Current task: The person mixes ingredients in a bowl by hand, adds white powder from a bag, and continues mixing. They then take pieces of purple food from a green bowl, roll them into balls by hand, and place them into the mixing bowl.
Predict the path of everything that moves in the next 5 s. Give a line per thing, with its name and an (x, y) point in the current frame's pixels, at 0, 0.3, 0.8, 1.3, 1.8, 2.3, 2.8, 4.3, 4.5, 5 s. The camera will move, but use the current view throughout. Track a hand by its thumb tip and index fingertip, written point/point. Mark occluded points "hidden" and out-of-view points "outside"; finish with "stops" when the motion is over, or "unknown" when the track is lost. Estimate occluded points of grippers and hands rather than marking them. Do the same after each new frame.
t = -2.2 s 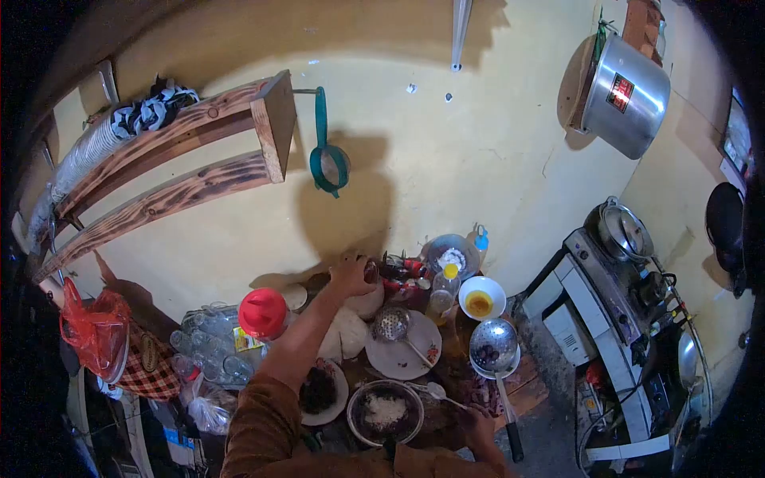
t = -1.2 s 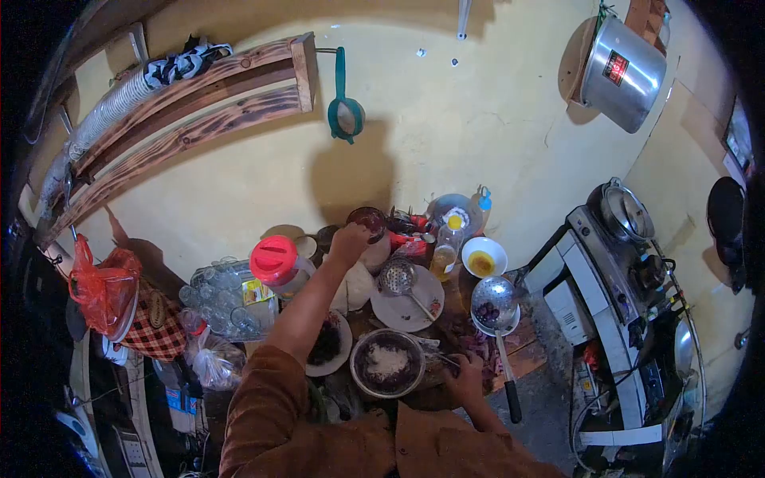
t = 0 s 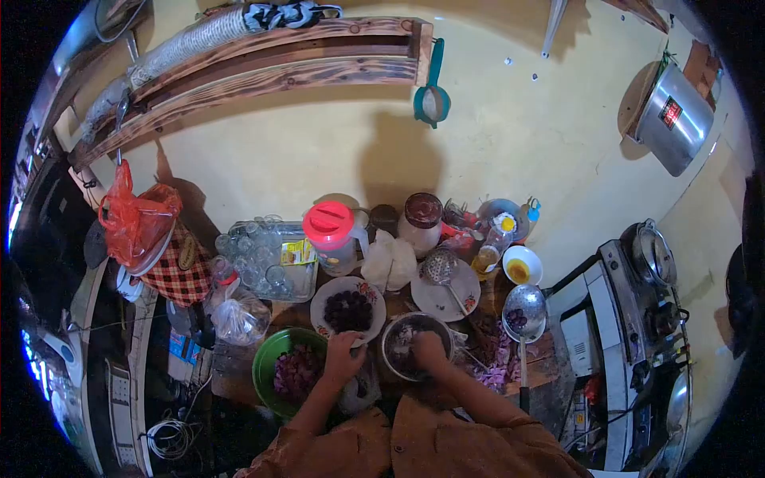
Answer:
left hand: (363, 347)/(360, 336) (376, 351)/(371, 336) (387, 347)/(379, 327) (389, 346)/(385, 326) (388, 346)/(383, 326) (394, 348)/(389, 328) stops
right hand: (415, 350)/(419, 347) (412, 348)/(414, 332) (405, 343)/(410, 330) (417, 357)/(414, 330) (415, 347)/(416, 333) (422, 361)/(423, 337) (407, 356)/(412, 338) (427, 348)/(428, 335) (430, 352)/(427, 330) (418, 359)/(420, 330)

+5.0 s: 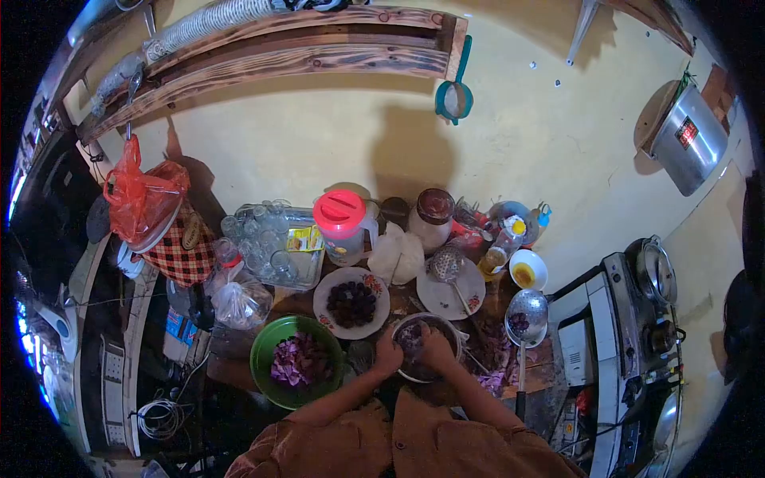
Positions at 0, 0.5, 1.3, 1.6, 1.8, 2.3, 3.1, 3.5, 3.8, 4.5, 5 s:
right hand: (419, 356)/(424, 327) (420, 349)/(429, 335) (412, 364)/(411, 358) (422, 369)/(413, 357) (426, 368)/(414, 341) (409, 356)/(420, 345) (419, 358)/(418, 328) (420, 348)/(425, 336) (414, 355)/(425, 337) (418, 353)/(413, 329) (418, 342)/(423, 325)

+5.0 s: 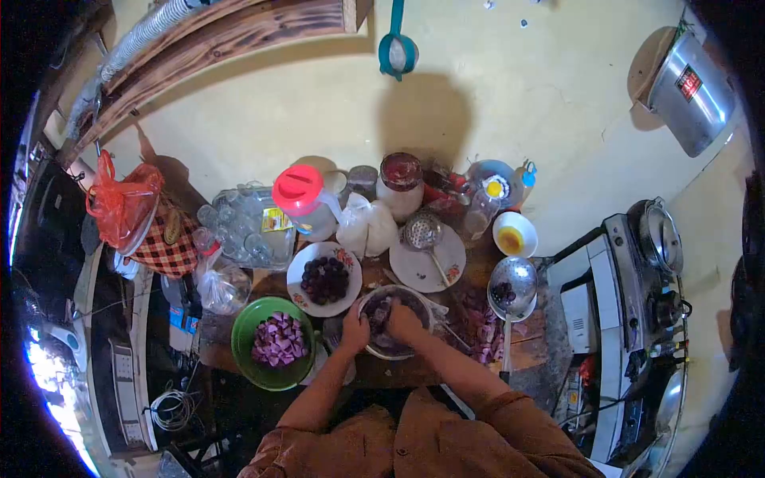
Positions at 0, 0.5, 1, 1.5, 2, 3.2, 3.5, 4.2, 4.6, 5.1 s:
right hand: (390, 318)/(396, 300) (383, 327)/(390, 297) (378, 319)/(383, 302) (372, 332)/(387, 295) (381, 342)/(383, 314) (376, 323)/(377, 308) (380, 315)/(381, 306) (375, 319)/(383, 288) (377, 332)/(382, 307) (382, 311)/(385, 306)

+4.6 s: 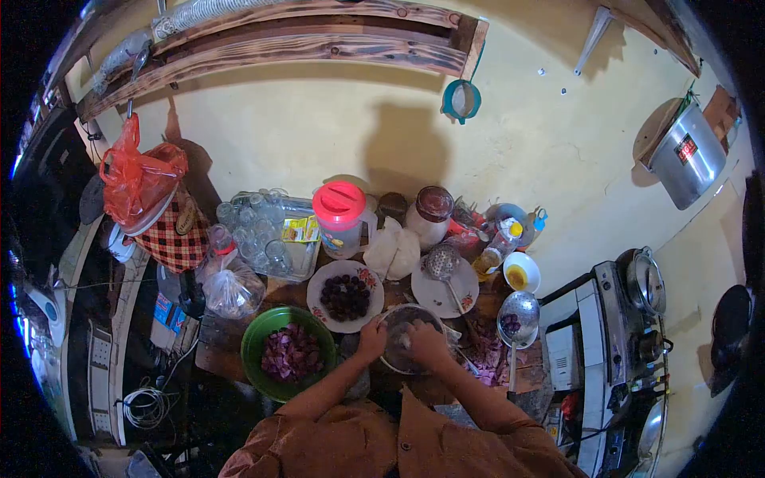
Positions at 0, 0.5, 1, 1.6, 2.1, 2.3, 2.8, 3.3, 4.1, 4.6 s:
right hand: (404, 350)/(410, 326) (403, 332)/(405, 327) (407, 342)/(418, 316) (406, 328)/(410, 320) (406, 355)/(415, 335) (406, 338)/(421, 316) (403, 349)/(415, 314) (397, 349)/(410, 326) (407, 342)/(417, 320) (402, 340)/(413, 324)

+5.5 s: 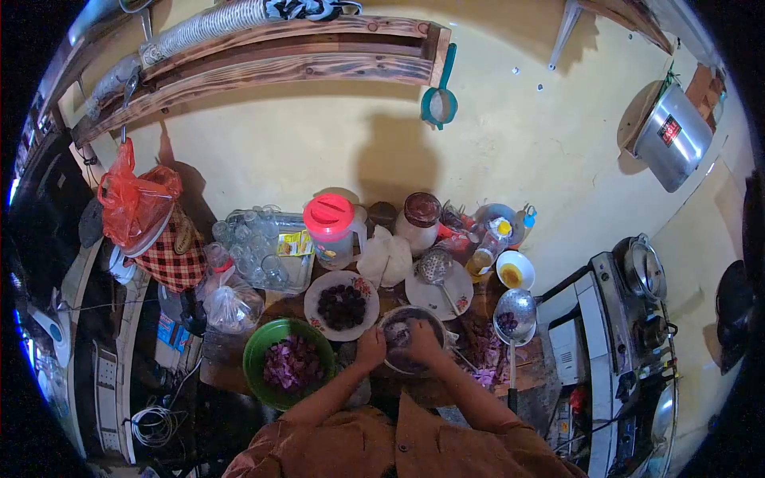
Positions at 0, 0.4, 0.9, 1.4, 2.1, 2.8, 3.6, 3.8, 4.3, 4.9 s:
right hand: (399, 350)/(410, 322) (399, 335)/(407, 321) (397, 340)/(413, 319) (404, 362)/(417, 335) (399, 336)/(406, 330) (405, 361)/(410, 332) (408, 332)/(410, 328) (412, 339)/(416, 328) (416, 344)/(413, 321) (396, 357)/(396, 336)

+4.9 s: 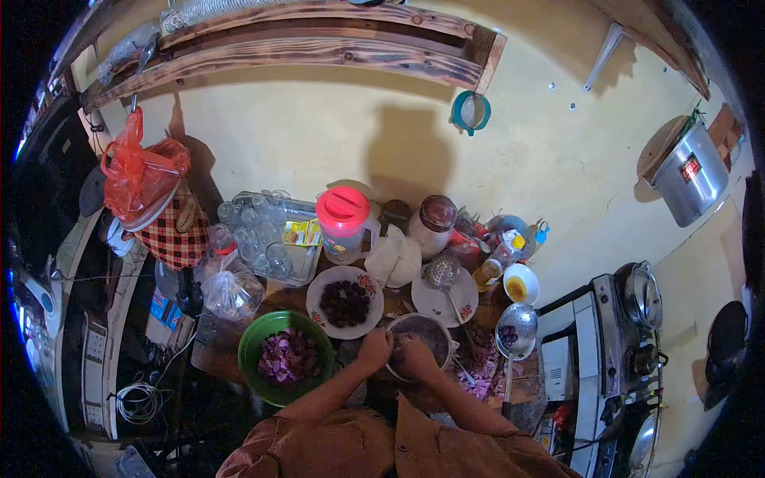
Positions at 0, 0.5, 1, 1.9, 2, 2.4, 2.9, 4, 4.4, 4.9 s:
floury purple dough: (406, 351) (408, 341) (409, 348) (406, 335) (413, 334) (416, 354) (409, 354) (410, 350) (410, 347) (405, 355)
right hand: (396, 360)/(399, 339) (408, 341)/(408, 330) (409, 357)/(417, 329) (400, 338)/(413, 325) (402, 341)/(420, 323) (404, 359)/(423, 334) (395, 364)/(410, 343) (412, 377)/(413, 341) (415, 359)/(417, 333) (390, 361)/(399, 338)

